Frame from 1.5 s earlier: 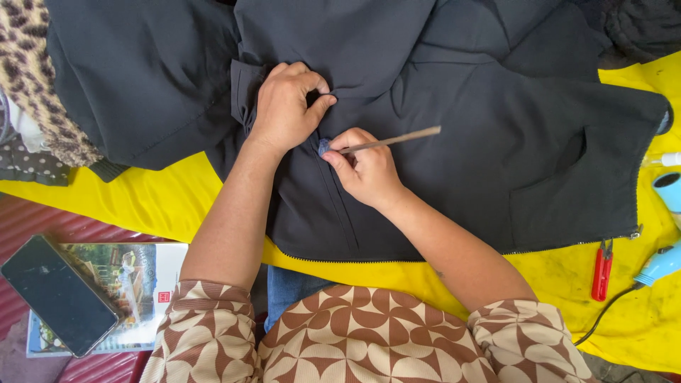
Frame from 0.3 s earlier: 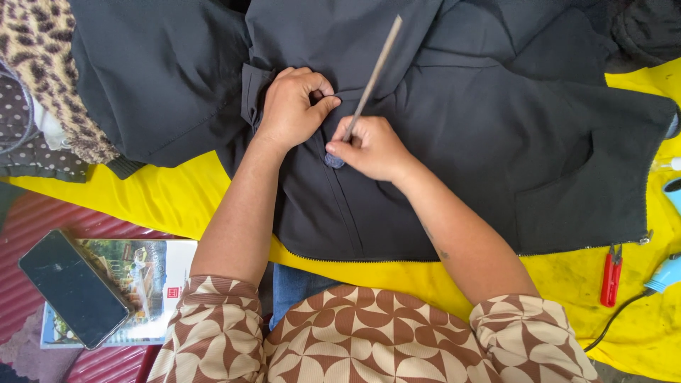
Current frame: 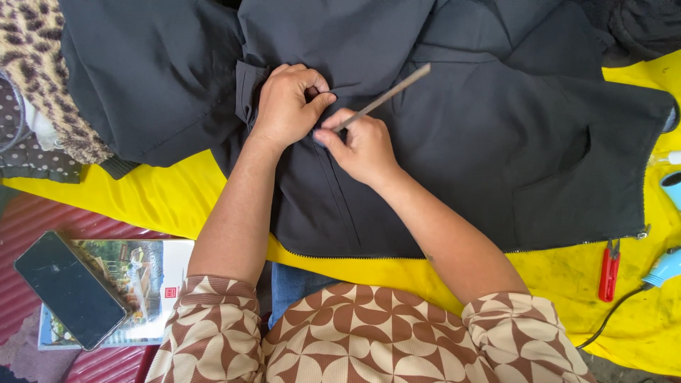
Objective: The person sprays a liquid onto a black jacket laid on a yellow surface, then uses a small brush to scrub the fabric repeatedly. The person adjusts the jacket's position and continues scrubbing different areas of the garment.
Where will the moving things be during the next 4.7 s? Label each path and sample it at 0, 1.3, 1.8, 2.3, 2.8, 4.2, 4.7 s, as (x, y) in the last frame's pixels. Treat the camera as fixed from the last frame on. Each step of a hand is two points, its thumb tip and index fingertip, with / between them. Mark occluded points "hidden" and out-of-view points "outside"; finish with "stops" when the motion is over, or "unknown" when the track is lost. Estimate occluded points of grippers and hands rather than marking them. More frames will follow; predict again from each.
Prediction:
thin stick brush with blue pad: (370, 107) (371, 111) (373, 110) (360, 121) (373, 116) (364, 89) (363, 89)
left hand: (332, 95)/(325, 99) (333, 95)/(324, 94) (332, 94)/(325, 92) (334, 95)/(326, 94) (331, 91)/(324, 87) (312, 97)/(305, 92) (315, 96)/(309, 91)
right hand: (319, 134)/(324, 134) (334, 156)/(336, 155) (343, 154)/(344, 155) (323, 168)/(328, 168) (331, 149)/(336, 144) (339, 121)/(338, 121) (339, 126)/(338, 127)

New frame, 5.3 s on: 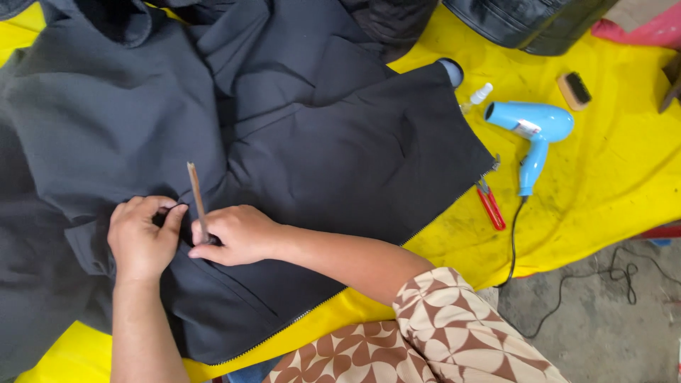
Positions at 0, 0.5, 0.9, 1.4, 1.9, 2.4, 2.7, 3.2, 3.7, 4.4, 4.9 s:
thin stick brush with blue pad: (199, 209) (202, 206) (210, 191) (226, 194) (227, 192) (241, 192) (228, 199) (228, 213) (228, 220) (258, 160) (261, 164)
black zippered fabric jacket: (223, 176) (222, 171) (230, 167) (206, 177) (209, 175) (211, 176) (211, 177) (207, 174) (203, 173) (210, 171) (213, 172)
right hand: (192, 252)/(200, 245) (196, 252)/(203, 248) (189, 236)/(199, 227) (203, 232)/(206, 228) (204, 236)/(207, 231) (210, 236)/(211, 231) (222, 253)/(225, 248) (227, 260)/(232, 256) (225, 267)/(232, 261) (221, 203)/(222, 202) (224, 213)/(227, 213)

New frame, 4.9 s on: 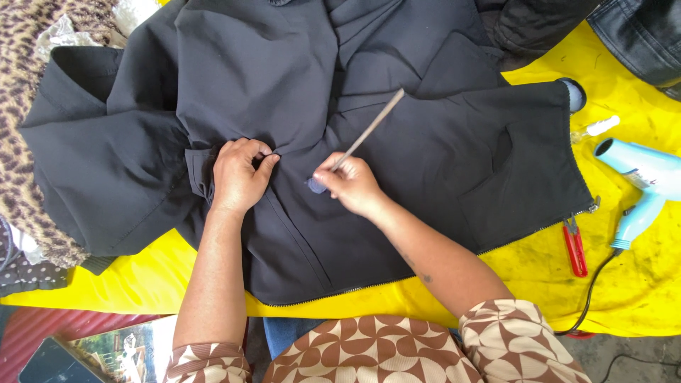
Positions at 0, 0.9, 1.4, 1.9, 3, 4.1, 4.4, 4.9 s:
thin stick brush with blue pad: (358, 143) (338, 178) (329, 199) (331, 168) (322, 177) (329, 167) (318, 187) (319, 180)
black zippered fabric jacket: (311, 138) (309, 140) (312, 142) (313, 138) (326, 128) (314, 121) (321, 125) (324, 127)
left hand: (275, 155)/(267, 155) (274, 156)/(265, 154) (279, 159)/(272, 158) (278, 157)/(270, 155) (295, 158)/(282, 154) (283, 150)/(275, 149) stops
right hand: (312, 179)/(314, 180) (320, 219)/(325, 218) (292, 211)/(292, 208) (295, 208)/(294, 205) (297, 207)/(295, 199) (305, 207)/(307, 207) (302, 216)/(307, 212) (297, 214)/(306, 209)

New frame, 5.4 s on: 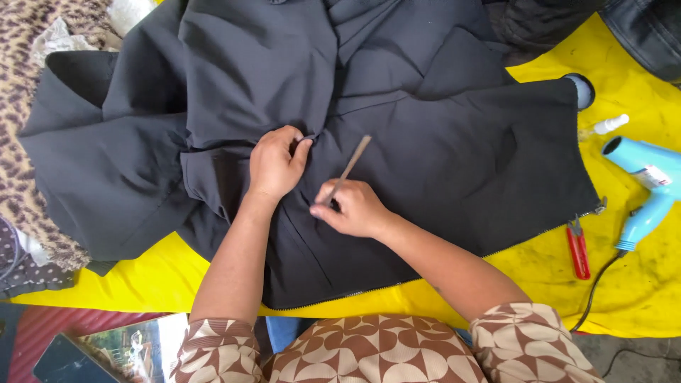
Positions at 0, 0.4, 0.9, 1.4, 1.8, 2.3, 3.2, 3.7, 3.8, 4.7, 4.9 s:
thin stick brush with blue pad: (344, 176) (357, 148) (337, 175) (375, 122) (353, 99) (351, 90) (343, 96) (342, 92) (358, 82) (320, 98) (356, 84)
black zippered fabric jacket: (325, 133) (325, 129) (329, 120) (314, 123) (305, 124) (305, 124) (300, 130) (300, 127) (306, 125) (298, 128) (308, 124)
left hand: (308, 139)/(301, 144) (305, 138)/(300, 141) (326, 132)/(303, 133) (285, 111)/(285, 119) stops
right hand: (313, 207)/(319, 203) (314, 172)/(318, 171) (312, 215)/(319, 212) (325, 146)/(326, 148) (315, 123)/(321, 115) (316, 118)/(324, 112) (307, 122)/(315, 115) (312, 122)/(322, 113) (327, 112)/(338, 105) (301, 135)/(307, 125) (329, 119)/(338, 112)

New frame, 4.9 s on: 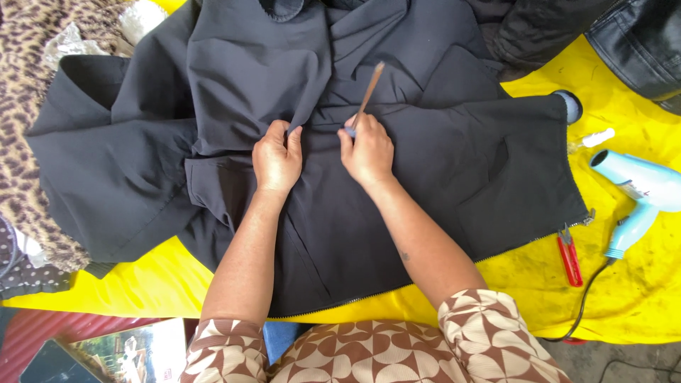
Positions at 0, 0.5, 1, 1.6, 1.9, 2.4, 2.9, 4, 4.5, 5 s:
thin stick brush with blue pad: (365, 101) (370, 104) (370, 107) (378, 97) (345, 113) (337, 113) (340, 114) (334, 118) (339, 125) (329, 132)
right hand: (338, 134)/(347, 127) (342, 136)/(350, 127) (338, 142)/(347, 136) (344, 135)/(354, 129) (315, 146)/(324, 137) (311, 147)/(318, 138) (314, 149)/(322, 141) (313, 154)/(320, 147) (313, 159)/(321, 152) (305, 166)/(312, 158)

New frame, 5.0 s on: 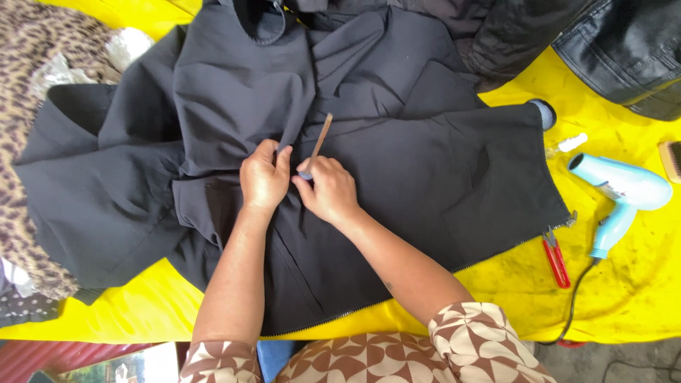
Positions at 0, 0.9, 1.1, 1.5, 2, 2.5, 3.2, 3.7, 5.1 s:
thin stick brush with blue pad: (318, 147) (357, 124) (326, 134) (364, 125) (362, 127) (361, 123) (319, 137) (327, 133) (347, 116)
left hand: (285, 148)/(281, 155) (288, 162)/(279, 155) (284, 158)/(277, 156) (290, 162)/(281, 156) (287, 162)/(279, 155) (287, 163)/(279, 155) (285, 162)/(275, 156) stops
right hand: (297, 180)/(303, 172) (321, 161)/(329, 154) (297, 171)/(305, 164) (325, 158)/(332, 153) (322, 162)/(329, 157) (316, 159)/(323, 155) (302, 170)/(308, 163) (303, 168)/(310, 162) (308, 153)/(316, 151)

